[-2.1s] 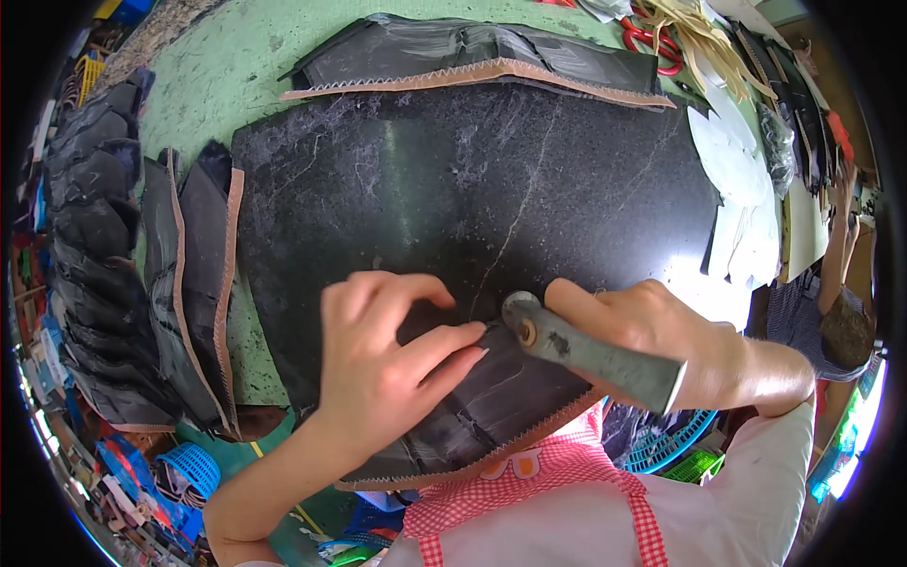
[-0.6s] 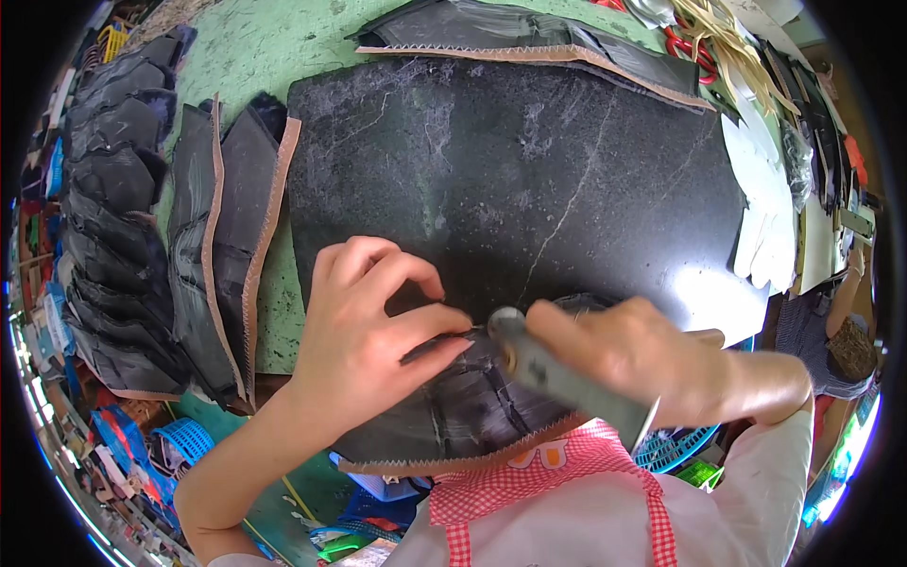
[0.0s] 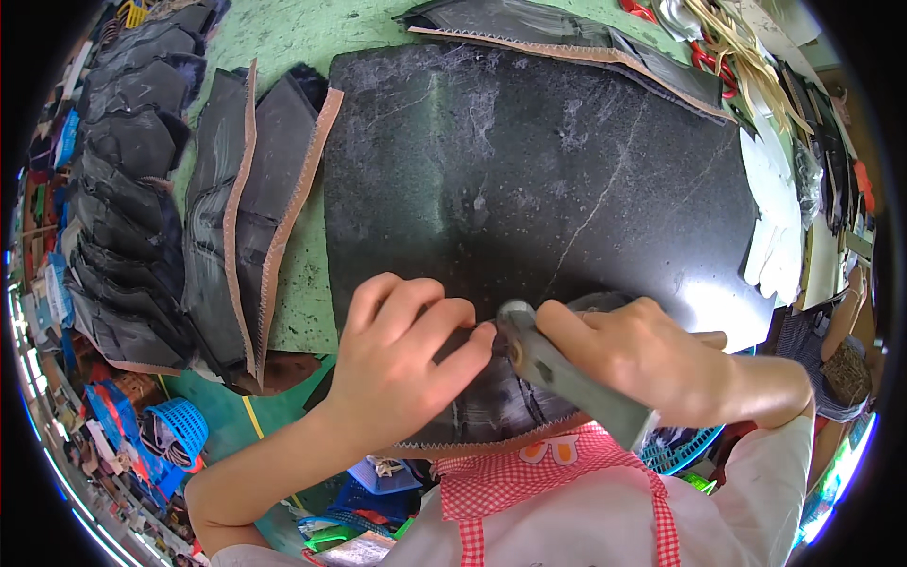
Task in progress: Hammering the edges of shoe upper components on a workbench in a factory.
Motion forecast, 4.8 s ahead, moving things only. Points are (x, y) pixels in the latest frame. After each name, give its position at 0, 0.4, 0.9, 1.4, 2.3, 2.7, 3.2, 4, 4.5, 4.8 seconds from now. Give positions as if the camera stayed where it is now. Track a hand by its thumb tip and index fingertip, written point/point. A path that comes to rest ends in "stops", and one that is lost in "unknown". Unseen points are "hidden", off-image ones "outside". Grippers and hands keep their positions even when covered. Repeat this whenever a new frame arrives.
metal hammer with wooden handle: (567, 376) (613, 312) (564, 335) (525, 379) (644, 325) (616, 325) (587, 329) (548, 381) (536, 384) (524, 382)
black shoe upper with tan trim: (489, 397) (519, 379) (493, 385) (476, 392) (578, 344) (570, 356) (556, 366) (585, 321) (573, 309) (590, 290)
left hand: (461, 353)/(477, 338) (477, 333)/(475, 328) (437, 348)/(445, 338) (415, 349)/(419, 335) (509, 321)/(518, 287) (499, 341)/(510, 324) (462, 347)/(477, 332) (431, 365)/(437, 333) (450, 369)/(451, 363) (455, 368)/(459, 360)
right hand: (564, 356)/(565, 322) (561, 333)/(566, 315) (549, 355)/(533, 318) (518, 365)/(507, 336) (614, 335)/(614, 299) (593, 339)/(584, 296) (565, 346)/(570, 307) (541, 390)/(536, 347) (532, 374)/(529, 346) (517, 373)/(530, 350)

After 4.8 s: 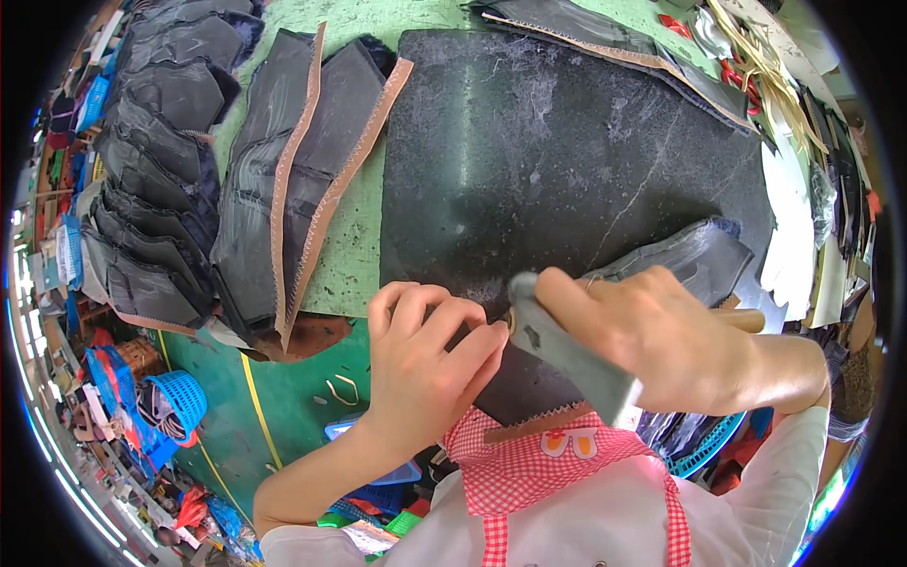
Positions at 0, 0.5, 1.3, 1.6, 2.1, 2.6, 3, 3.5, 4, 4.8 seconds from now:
metal hammer with wooden handle: (567, 354) (690, 72) (660, 54) (672, 47) (721, 207) (699, 278) (672, 337) (666, 309) (663, 299) (633, 331)
black shoe upper with tan trim: (624, 281) (592, 303) (284, 175) stops
black shoe upper with tan trim: (631, 43) (631, 43) (579, 50) (629, 72) (565, 340) (546, 350) (547, 345) (554, 349) (564, 352) (537, 366)
left hand: (490, 343)/(497, 334) (480, 323)/(470, 287) (595, 57)/(592, 12) (612, 85)/(614, 30) (557, 281)/(560, 197) (591, 278)/(588, 248) (570, 263)/(582, 241) (558, 272)/(578, 256) (541, 296)/(560, 279) (514, 313)/(526, 294)
right hand: (559, 345)/(576, 322) (657, 85)/(660, 49) (653, 69)/(648, 37) (673, 62)/(672, 37) (673, 253)/(701, 232) (679, 284)/(689, 259) (663, 331)/(665, 305) (658, 307)/(653, 267) (640, 303)/(646, 264) (620, 318)/(631, 290)

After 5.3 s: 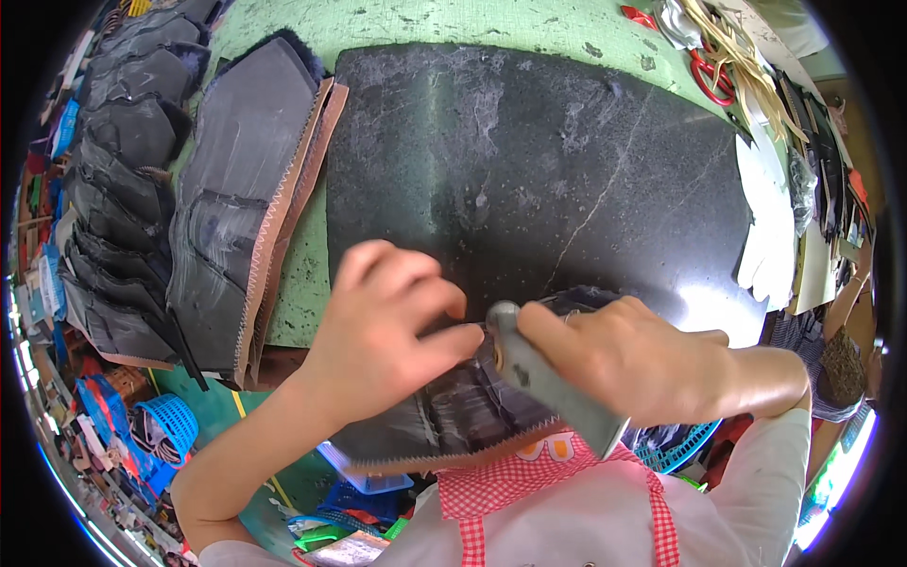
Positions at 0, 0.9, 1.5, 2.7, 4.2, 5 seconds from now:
metal hammer with wooden handle: (550, 380) (549, 369) (527, 384) (666, 336) (643, 316) (595, 322)
black shoe upper with tan trim: (475, 408) (469, 406) (454, 418) (505, 398) (565, 351) (547, 368)
left hand: (448, 344)/(465, 330) (429, 362)/(438, 346) (424, 365)/(420, 361) (465, 349)/(456, 321) (509, 318)/(524, 298) (469, 331)/(487, 310)
right hand: (549, 363)/(556, 334) (524, 350)/(522, 321) (504, 382)/(504, 354) (600, 349)/(623, 323) (616, 335)/(625, 302) (573, 339)/(586, 305)

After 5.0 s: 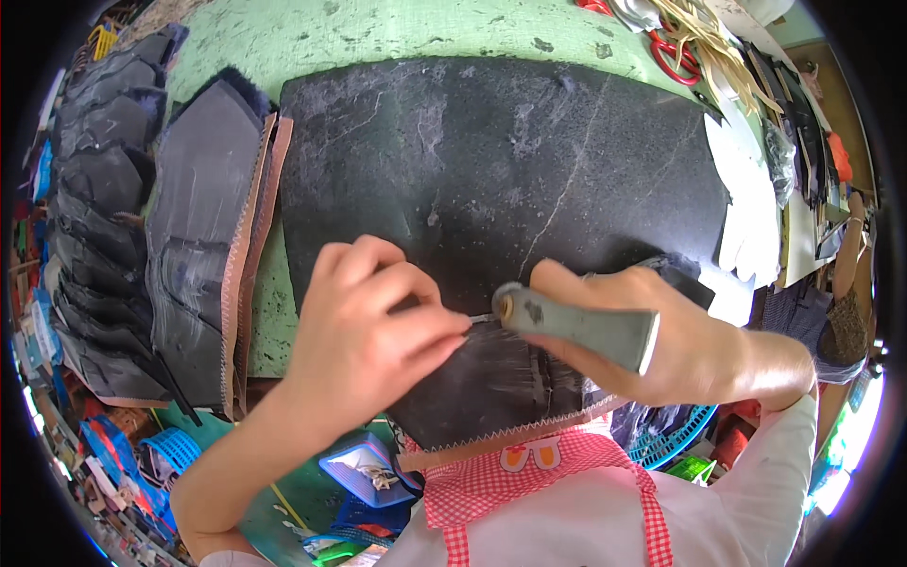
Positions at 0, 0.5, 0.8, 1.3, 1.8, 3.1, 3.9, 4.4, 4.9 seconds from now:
metal hammer with wooden handle: (574, 323) (596, 348) (560, 359) (528, 362) (524, 359) (623, 202) (639, 153) stops
black shoe upper with tan trim: (527, 376) (512, 372) (503, 381) (506, 377) (503, 380) (138, 227) stops
long fanned stack of black shoe uppers: (102, 213) (102, 213) (102, 213) (102, 213) (102, 213) (102, 213) (114, 219) hidden outside
left hand: (443, 348)/(457, 326) (422, 339)/(433, 317) (422, 341)/(436, 328) (411, 345)/(409, 316) (427, 356)/(430, 342) (126, 363)/(92, 375) (85, 330)/(96, 318) unknown
right hand: (546, 348)/(556, 314) (544, 355)/(546, 306) (532, 376)/(524, 329) (515, 378)/(511, 328) (507, 349)/(502, 318) (594, 107)/(596, 70) (113, 146)/(150, 83) unknown

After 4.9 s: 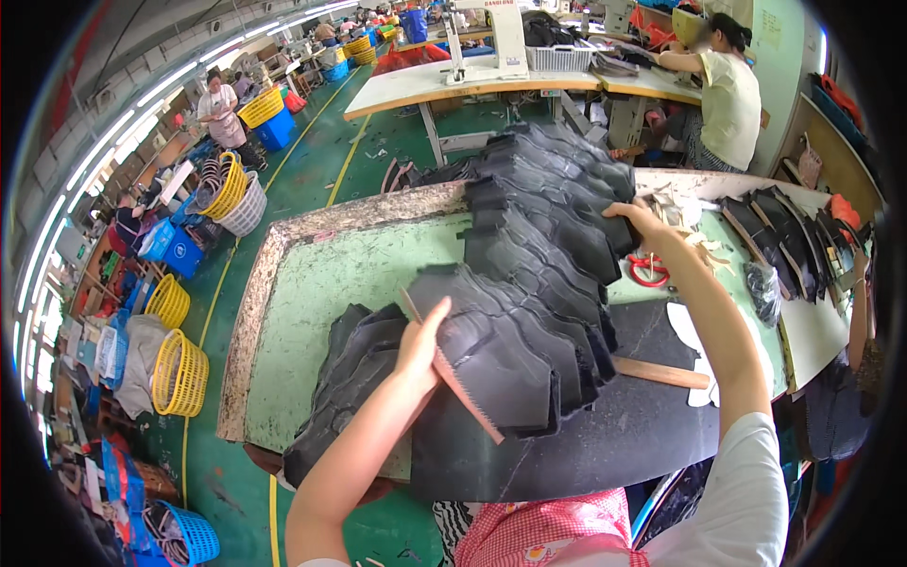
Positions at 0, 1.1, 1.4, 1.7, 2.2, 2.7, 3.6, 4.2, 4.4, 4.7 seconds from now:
metal hammer with wooden handle: (655, 373) (655, 373) (655, 373) (655, 373) (672, 386) (610, 453) (585, 463) (580, 448) (565, 464) (563, 460)
long fanned stack of black shoe uppers: (536, 269) (532, 340) stops
black shoe upper with tan trim: (489, 354) (491, 355) (506, 348) (471, 481) (496, 500) (521, 498) (518, 508) (519, 509) (515, 511) (510, 510)
left hand: (440, 301)/(451, 303) (512, 351)/(523, 311) (526, 380)/(518, 368) (504, 440)/(489, 428) (531, 458)/(525, 445) (542, 451)/(545, 438) (524, 466)/(533, 454) (516, 476)/(519, 463) (519, 478)/(524, 471) (508, 479)/(509, 471)
right hand: (603, 210)/(604, 204) (557, 343)/(569, 330) (568, 325)/(578, 315) (610, 313)/(615, 304) (662, 395)/(668, 391) (595, 469)/(601, 456) (575, 468)/(577, 445) (572, 473)/(574, 446) (565, 463)/(566, 445) (558, 471)/(566, 454)

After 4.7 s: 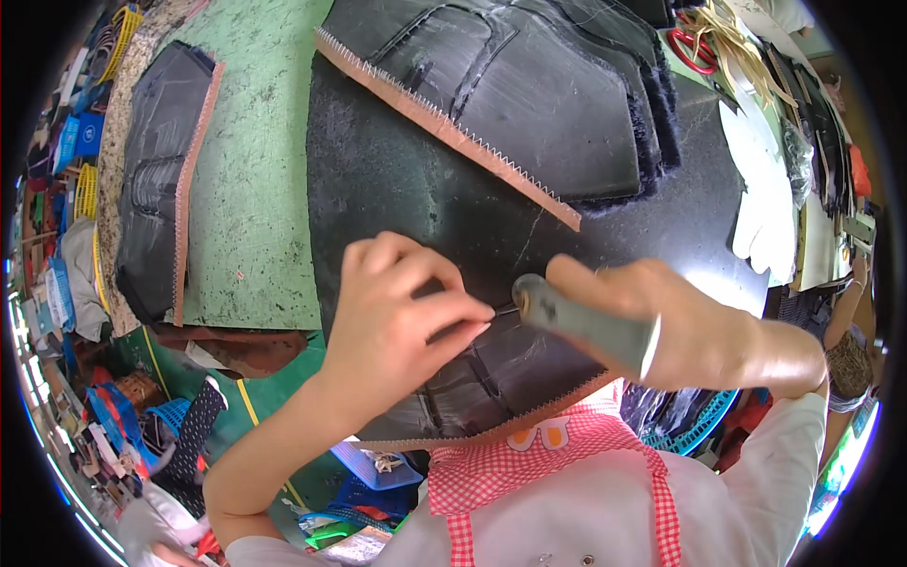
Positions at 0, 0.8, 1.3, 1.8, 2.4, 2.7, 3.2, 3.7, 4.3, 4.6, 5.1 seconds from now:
metal hammer with wooden handle: (584, 323) (532, 376) (512, 380) (633, 305) (596, 316) (576, 313) (545, 361) (524, 384) (606, 327) (567, 344) (539, 351)
black shoe upper with tan trim: (482, 383) (460, 392) (460, 402) (527, 368) (525, 372) (517, 374) (507, 381) (506, 395) (547, 353) (536, 357) (530, 362)
left hand: (474, 329)/(476, 317) (428, 337)/(437, 324) (437, 347)/(436, 340) (515, 315)/(513, 289) (481, 329)/(491, 312) (458, 331)/(468, 317) (444, 330)/(450, 318) (448, 350)/(449, 343) (480, 319)/(489, 306) (460, 325)/(461, 308) (432, 321)/(439, 312)
right hand: (564, 330)/(577, 301) (539, 357)/(532, 324) (521, 365)/(513, 334) (606, 326)/(601, 301) (586, 334)/(580, 294) (564, 326)/(567, 294) (538, 347)/(539, 318) (527, 355)/(525, 331) (580, 338)/(567, 289) (562, 337)/(560, 301) (531, 365)/(526, 322)

